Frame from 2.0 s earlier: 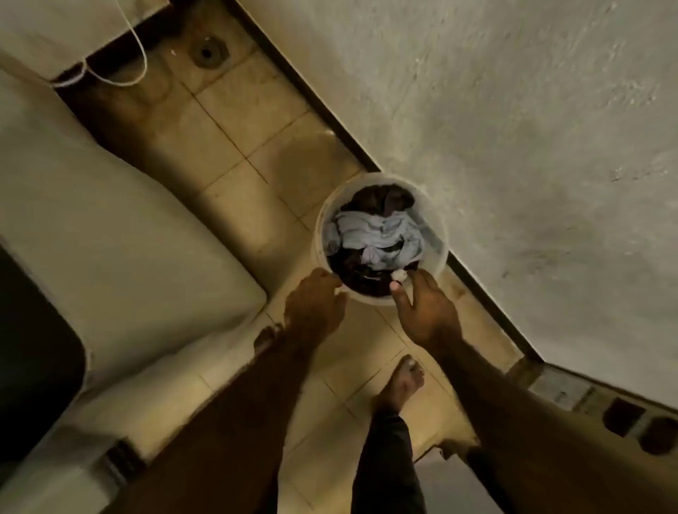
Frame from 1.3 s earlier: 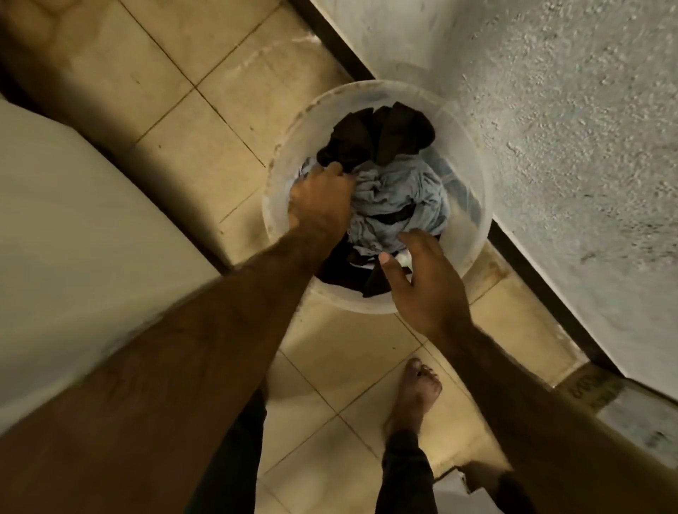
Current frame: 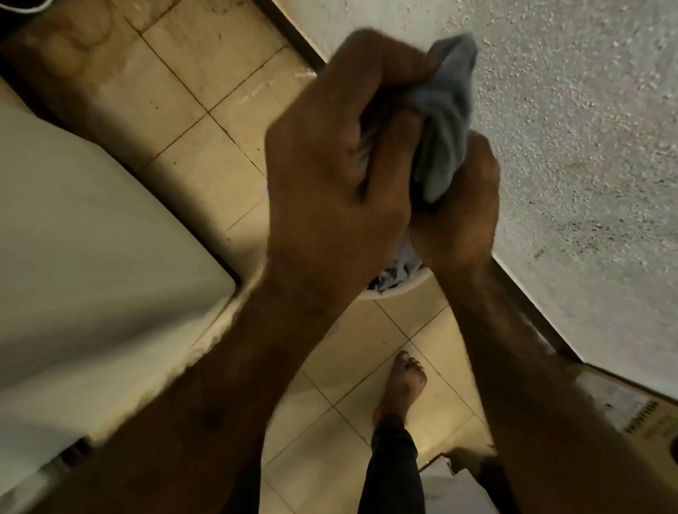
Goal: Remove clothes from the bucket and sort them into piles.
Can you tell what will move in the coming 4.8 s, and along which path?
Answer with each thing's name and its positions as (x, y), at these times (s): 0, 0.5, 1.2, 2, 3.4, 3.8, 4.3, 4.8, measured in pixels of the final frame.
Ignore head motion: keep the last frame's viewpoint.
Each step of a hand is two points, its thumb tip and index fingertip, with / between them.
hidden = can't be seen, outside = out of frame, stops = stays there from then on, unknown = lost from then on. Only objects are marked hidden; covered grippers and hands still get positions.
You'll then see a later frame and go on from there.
blue-grey cloth: (377, 154) (400, 135) (389, 161) (366, 218) (356, 240) (350, 231) (316, 230) (368, 210)

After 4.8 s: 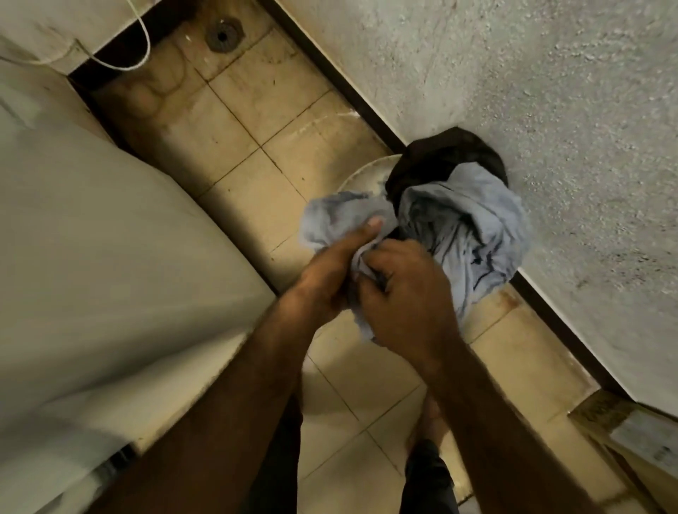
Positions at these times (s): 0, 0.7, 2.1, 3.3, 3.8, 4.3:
blue-grey cloth: (429, 238) (380, 218) (383, 310) (363, 358) (371, 343) (360, 341)
left hand: (376, 217)/(381, 232) (313, 111)/(341, 120) (314, 343)/(342, 357) outside (307, 433)/(334, 462) unknown
right hand: (362, 268)/(363, 281) (432, 264)/(420, 265) (367, 374)/(344, 370) (333, 280)/(329, 282) (340, 362)/(334, 344) (304, 493)/(289, 497)

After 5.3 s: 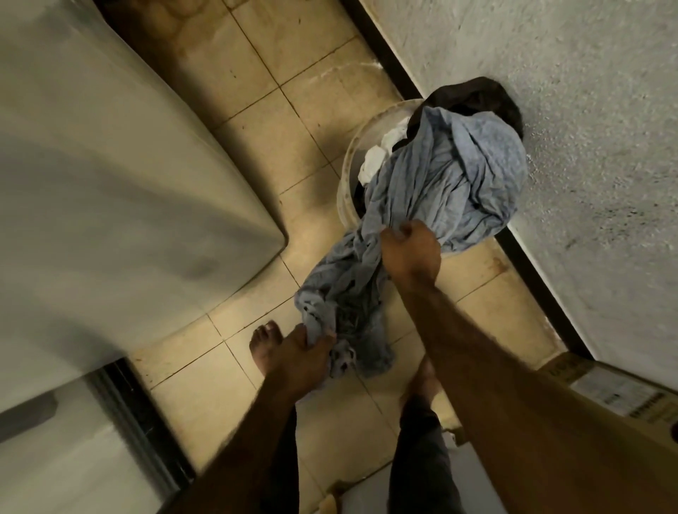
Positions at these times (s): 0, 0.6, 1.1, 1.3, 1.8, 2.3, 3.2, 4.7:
blue-grey cloth: (397, 217) (400, 224) (411, 253) (405, 261) (403, 271) (411, 281) (356, 309) (382, 275)
left hand: (335, 327)/(327, 341) (362, 223)/(367, 240) (385, 300)/(377, 311) (358, 248)/(369, 263) (383, 236)/(390, 251) (368, 234)/(387, 254) (322, 270)/(328, 287) (359, 287)/(361, 290)
right hand: (382, 221)/(401, 222) (371, 273)/(352, 276) (421, 215)/(452, 222) (421, 236)/(420, 228) (430, 237)/(419, 250) (437, 239)/(424, 243) (351, 289)/(350, 289) (366, 161)/(363, 152)

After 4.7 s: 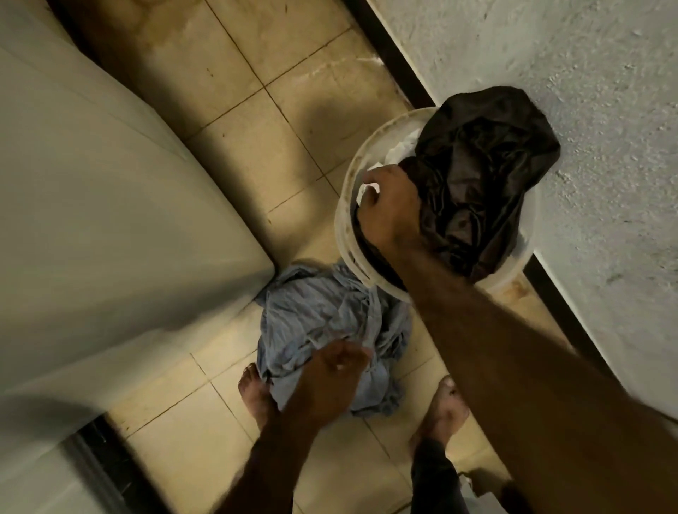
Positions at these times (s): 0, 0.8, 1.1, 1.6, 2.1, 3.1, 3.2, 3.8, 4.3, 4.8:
dark brown garment: (477, 175) (477, 175) (477, 175) (477, 175) (477, 175) (477, 175) (477, 175) (477, 175) (493, 199) (492, 199)
small white cloth: (373, 185) (399, 175) (430, 170) (464, 206) (478, 262) (583, 315) (588, 333) (666, 474) (590, 405) (549, 370)
left hand: (365, 355)/(368, 359) (373, 309)/(376, 321) (434, 279)/(437, 276) (416, 192)/(419, 205) (429, 272)/(461, 275) (438, 241)/(456, 233) (482, 245)/(489, 233) (598, 340)/(570, 350) (500, 299)/(454, 279) (460, 284)/(461, 278)
right hand: (371, 192)/(367, 179) (412, 182)/(423, 173) (443, 134)/(444, 138) (449, 269)/(451, 273) (458, 195)/(443, 218) (657, 287)/(636, 251) (637, 293)/(608, 275) unknown

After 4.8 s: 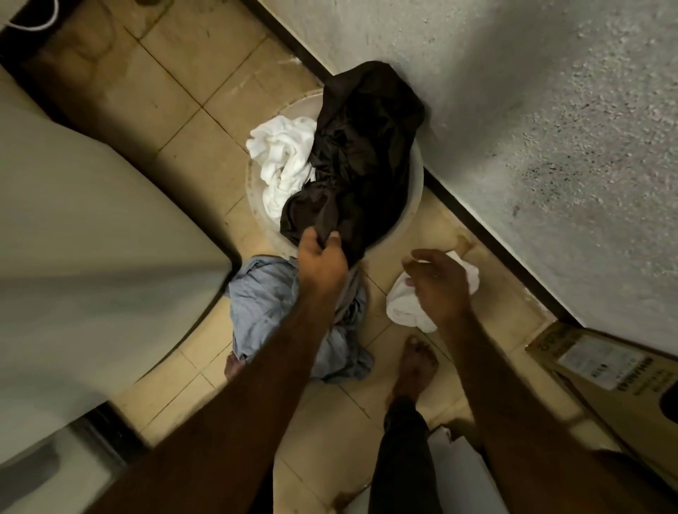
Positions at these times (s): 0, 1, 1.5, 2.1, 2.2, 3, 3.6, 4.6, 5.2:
dark brown garment: (355, 159) (247, 223) (286, 219) (264, 208) (257, 215) (269, 219) (270, 212) (249, 221) (258, 211)
crumpled white garment: (283, 161) (283, 161) (283, 161) (283, 161) hidden hidden hidden hidden (368, 255)
left hand: (333, 235)/(335, 231) (248, 207)/(288, 226) (265, 235)/(275, 221) (214, 196)/(263, 217) (241, 178)/(281, 210) (272, 282)/(283, 280) (249, 224)/(249, 214) (200, 228)/(192, 220) (187, 209)/(185, 196)
right hand: (404, 264)/(409, 259) (245, 308)/(242, 325) (319, 219)/(329, 227) (276, 224)/(271, 199) (256, 250)/(237, 232) (309, 221)/(331, 212) (268, 254)/(257, 263) (333, 238)/(338, 240) (344, 263)/(346, 268)

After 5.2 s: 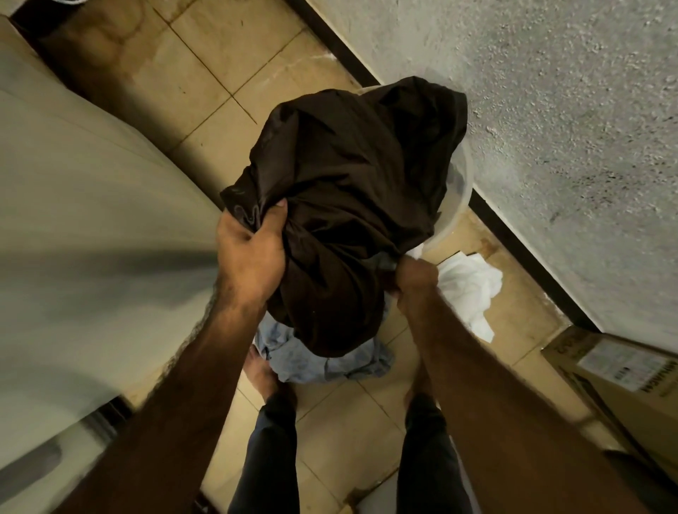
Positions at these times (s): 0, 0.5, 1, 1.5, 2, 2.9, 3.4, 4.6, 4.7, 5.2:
dark brown garment: (344, 201) (330, 182) (339, 196) (350, 202) (363, 228) (352, 251) (358, 256) (330, 297) (326, 307) (312, 326)
crumpled white garment: (415, 252) (403, 219) hidden hidden hidden (345, 189) stops
left hand: (279, 195)/(272, 183) (270, 170)/(266, 155) (277, 183)/(282, 166) (326, 255)/(336, 235) (327, 216)/(318, 215) (326, 285)/(341, 279) (317, 243)/(329, 250) (326, 291)/(337, 303) (325, 302)/(335, 313) (303, 265)/(299, 251)
right hand: (396, 259)/(394, 265) (405, 222)/(427, 216) (395, 226)/(412, 237) (361, 173)/(377, 174) (384, 232)/(382, 219) (378, 240)/(376, 233) (348, 268)/(336, 284) (342, 248)/(371, 250) (335, 264)/(366, 249) (321, 310)/(314, 306)

